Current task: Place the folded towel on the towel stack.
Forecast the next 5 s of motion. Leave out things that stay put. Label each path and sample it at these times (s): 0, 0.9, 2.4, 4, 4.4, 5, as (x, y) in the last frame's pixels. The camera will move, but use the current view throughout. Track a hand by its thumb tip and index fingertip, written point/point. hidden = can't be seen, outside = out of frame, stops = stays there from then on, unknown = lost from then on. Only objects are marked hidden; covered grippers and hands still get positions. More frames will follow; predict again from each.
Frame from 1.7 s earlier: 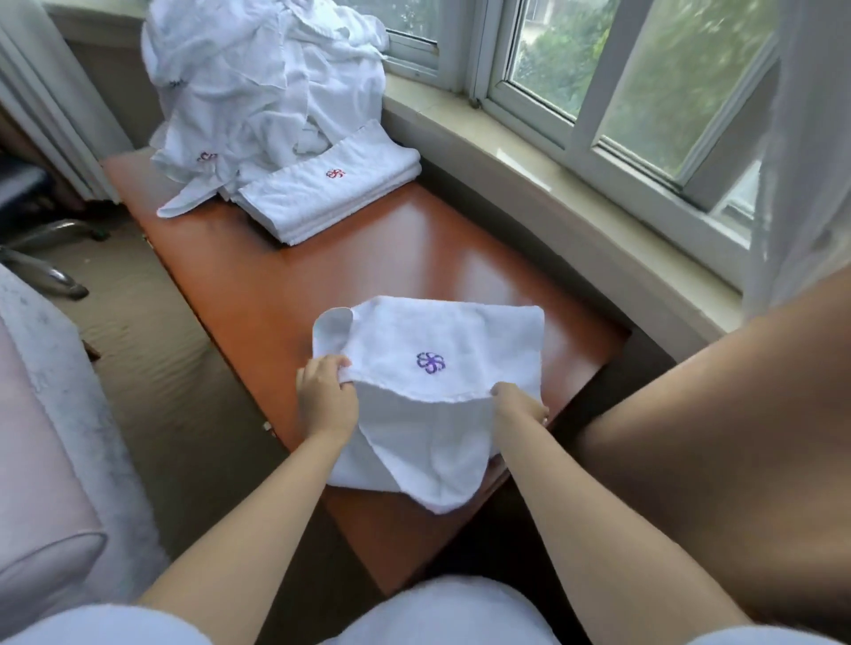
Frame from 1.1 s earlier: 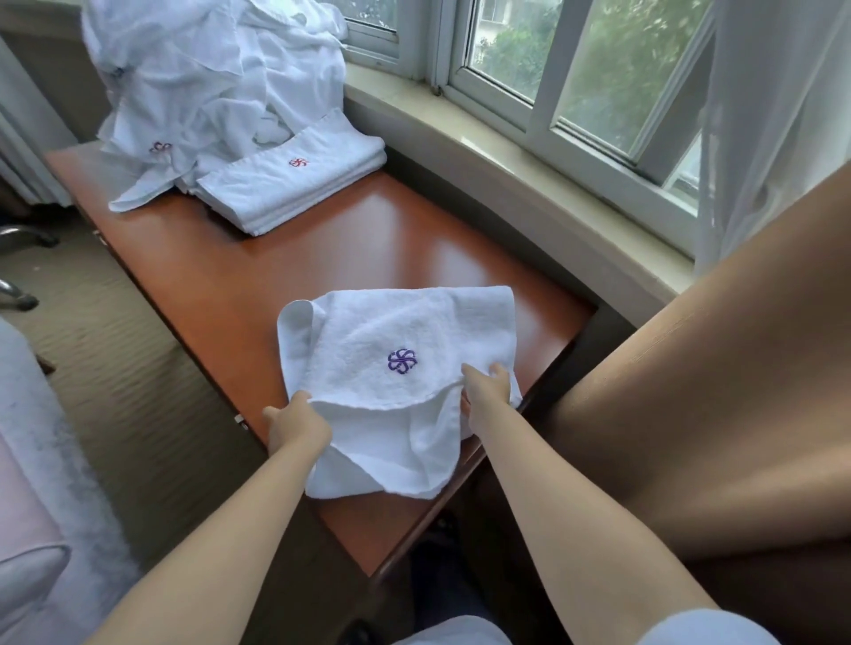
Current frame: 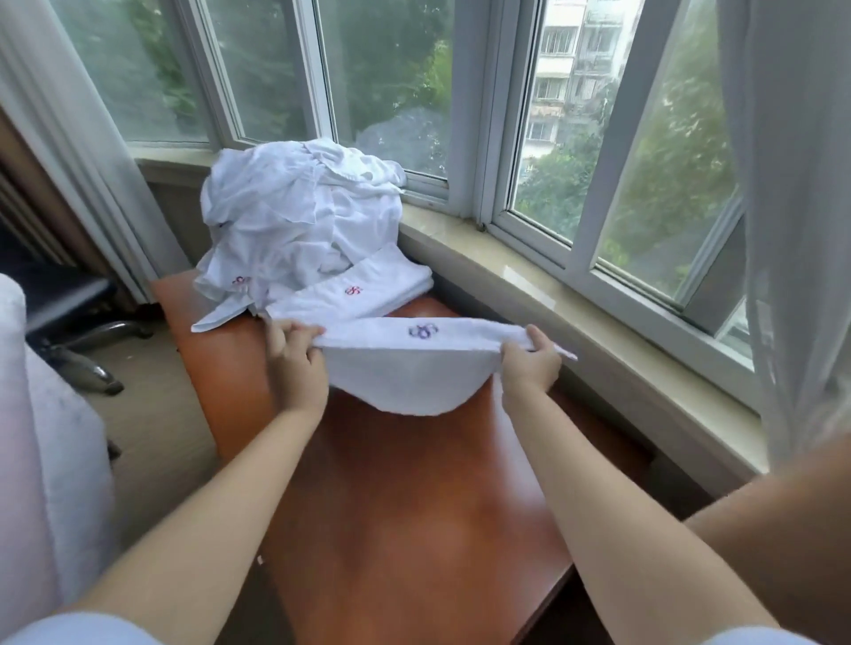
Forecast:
white towel with purple flower: (415, 359) (408, 444) (406, 492) (403, 521) (390, 537) (411, 511)
left hand: (303, 356)/(319, 333) (320, 490)/(320, 492) (278, 537)/(269, 546) (256, 487)/(251, 498) (184, 479)/(195, 468) (286, 534)/(276, 541)
right hand: (511, 347)/(530, 325) (515, 451)/(517, 440) (572, 539)/(554, 535) (546, 478)/(553, 488) (602, 475)/(601, 466) (543, 536)/(560, 530)

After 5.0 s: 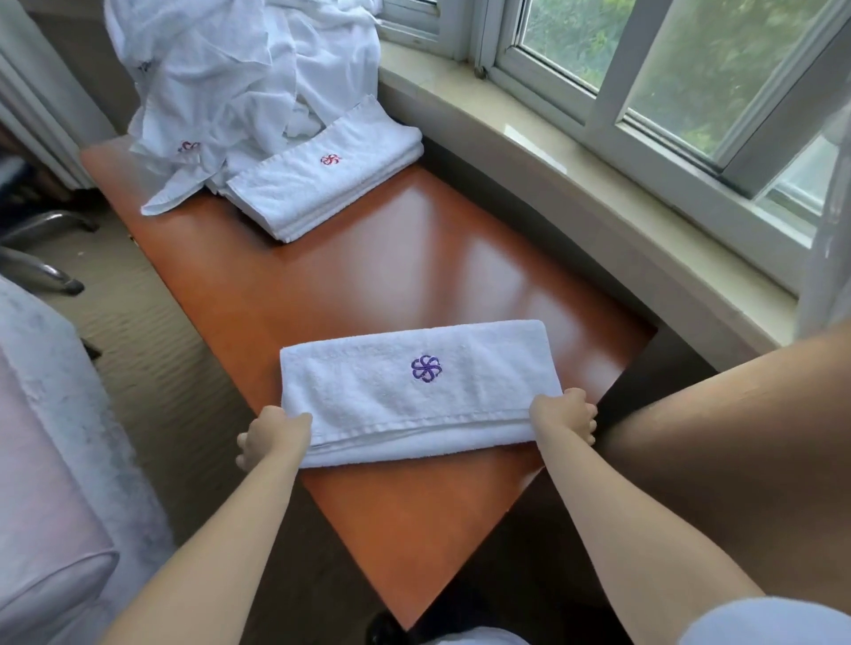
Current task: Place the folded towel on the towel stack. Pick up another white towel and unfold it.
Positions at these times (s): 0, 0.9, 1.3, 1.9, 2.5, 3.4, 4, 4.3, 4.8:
white towel with purple flower: (420, 391) (424, 400) (424, 399) (330, 384) (115, 331) (127, 142) (157, 64) (148, 40) (115, 26)
left hand: (296, 419)/(286, 425) (279, 387)/(284, 398) (306, 437)/(289, 449) (244, 317)/(243, 308) (83, 240)/(81, 230) (146, 78)/(132, 72) (222, 24)/(220, 21) (229, 12)/(222, 3) (222, 10)/(228, 12)
right hand: (549, 406)/(564, 400) (584, 384)/(575, 372) (553, 430)/(574, 425) (443, 307)/(451, 299) (255, 233)/(284, 226) (250, 102)/(273, 99) (279, 54)/(299, 60) (263, 43)/(281, 51) (200, 45)/(186, 42)

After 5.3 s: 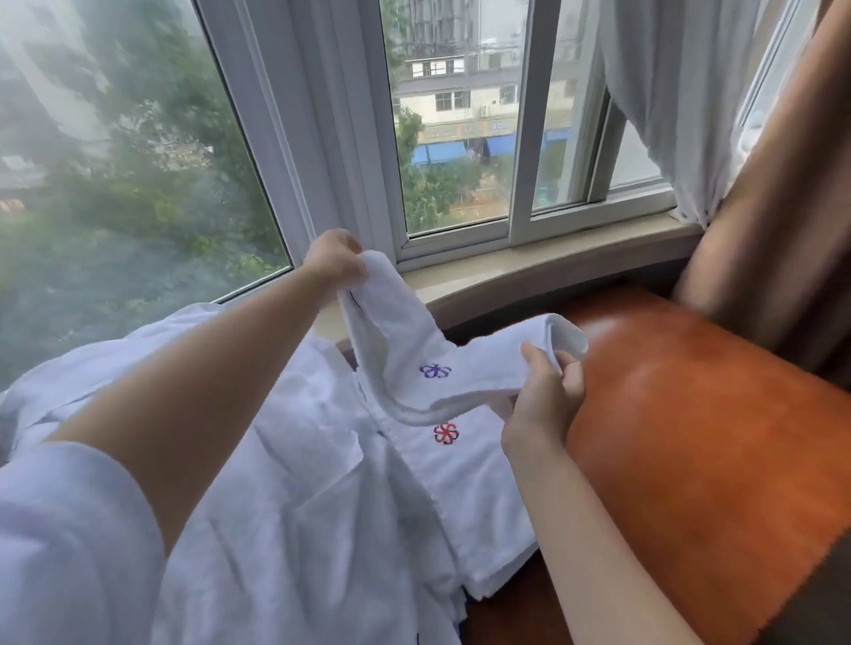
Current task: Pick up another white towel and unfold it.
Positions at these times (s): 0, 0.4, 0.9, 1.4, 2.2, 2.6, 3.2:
white towel with purple flower: (436, 376) (452, 427) (458, 443) (453, 435) stops
white towel with red flower: hidden hidden hidden hidden (109, 529) outside outside
left hand: (352, 267)/(358, 253) (413, 398)/(404, 401) (431, 454)/(438, 438) (267, 443)/(293, 421) outside/(15, 439) outside (89, 519)/(96, 477)
right hand: (521, 350)/(536, 354) (483, 479)/(487, 483) (517, 537)/(568, 524) (350, 466)/(365, 438) (135, 469)/(240, 379) outside/(49, 460) (129, 556)/(222, 423)

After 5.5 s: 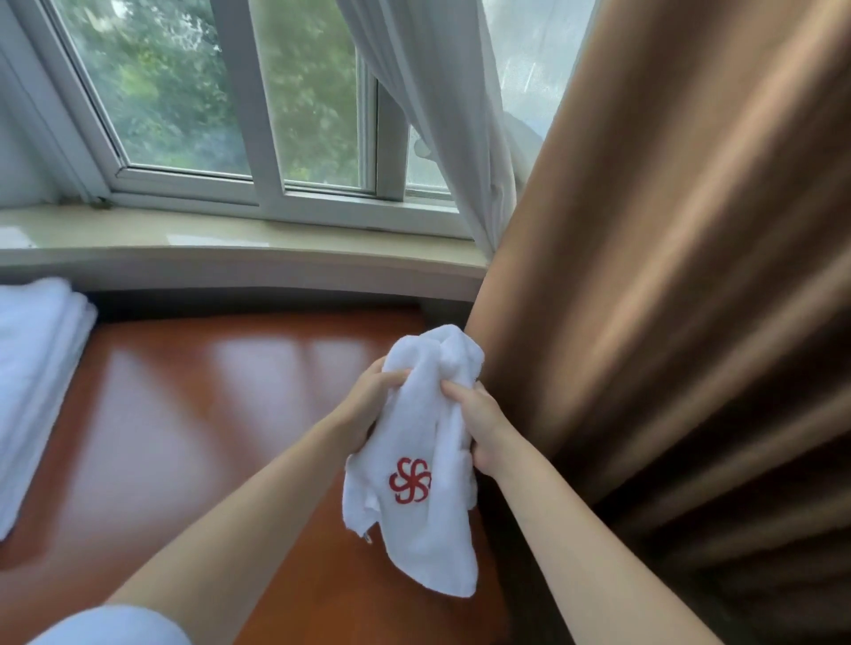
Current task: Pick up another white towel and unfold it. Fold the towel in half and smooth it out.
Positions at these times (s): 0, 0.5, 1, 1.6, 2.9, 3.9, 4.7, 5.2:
white towel with red flower: (419, 452) (466, 462) (338, 401) (300, 481) (346, 471) (330, 475) (308, 480) (341, 467)
left hand: (417, 373)/(421, 361) (444, 393)/(443, 375) (283, 344)/(269, 343) (270, 547)/(232, 573) (189, 499)/(193, 506) (102, 534)/(46, 542) (191, 622)/(188, 644) (240, 637)/outside

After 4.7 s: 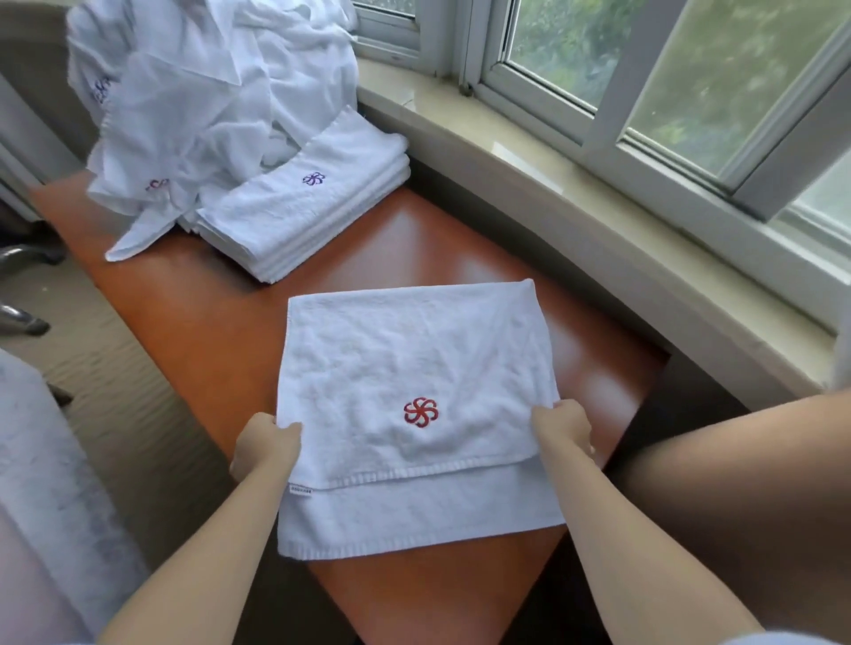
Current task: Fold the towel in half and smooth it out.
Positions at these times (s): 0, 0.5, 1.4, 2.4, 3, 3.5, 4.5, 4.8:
white towel with red flower: (419, 412) (443, 430) (442, 438) (492, 588) (401, 388) (403, 407) (404, 530) (310, 500)
left hand: (291, 421)/(281, 432) (292, 464)/(294, 500) (308, 523)/(308, 517) (88, 458)/(80, 527) (247, 354)/(238, 349) (236, 440)/(243, 430) (257, 535)/(250, 541) (128, 456)/(161, 438)
right hand: (546, 413)/(552, 411) (595, 453)/(602, 448) (591, 484)/(585, 485) (807, 336)/(814, 390) (564, 334)/(564, 329) (589, 423)/(587, 409) (517, 450)/(509, 448) (436, 398)/(431, 393)

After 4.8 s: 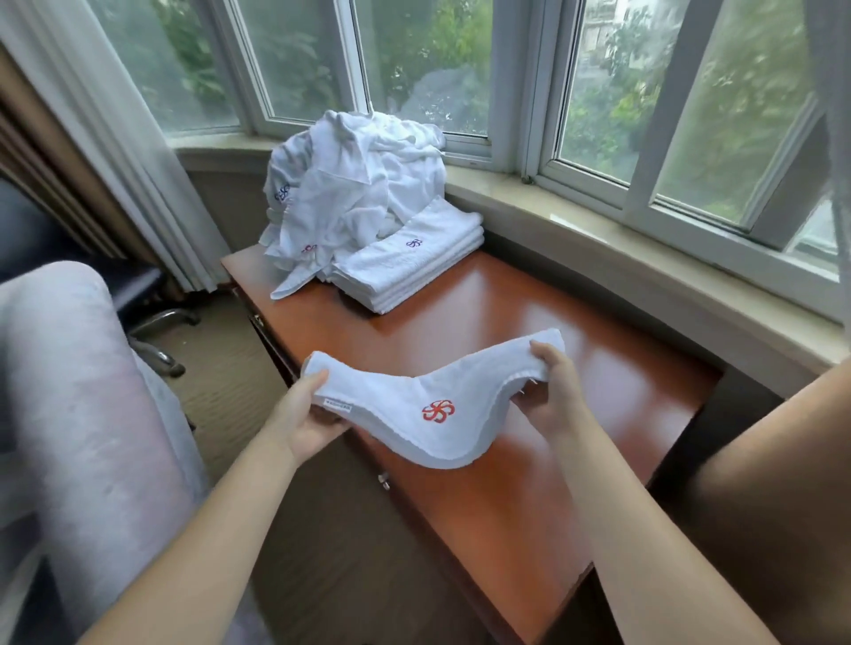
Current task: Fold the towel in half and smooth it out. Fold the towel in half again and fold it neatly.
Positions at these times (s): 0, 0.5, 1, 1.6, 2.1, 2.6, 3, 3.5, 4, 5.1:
white towel with red flower: (436, 415) (338, 315) (347, 230) (342, 199) (344, 193) (359, 207) (349, 194) (394, 217) (387, 224) (365, 208)
left hand: (333, 372)/(345, 370) (267, 247)/(271, 245) (297, 160)/(288, 161) (315, 126)/(314, 121) (336, 122)/(332, 118) (373, 150)/(369, 146) (385, 142)/(390, 141) (405, 199)/(412, 203) (396, 225)/(417, 230) (358, 189)/(380, 196)
right hand: (523, 346)/(517, 349) (382, 256)/(385, 256) (376, 171)/(379, 174) (360, 135)/(367, 141) (364, 141)/(379, 152) (385, 167)/(388, 175) (354, 156)/(365, 162) (363, 242)/(366, 255) (361, 254)/(374, 262) (346, 228)/(366, 235)

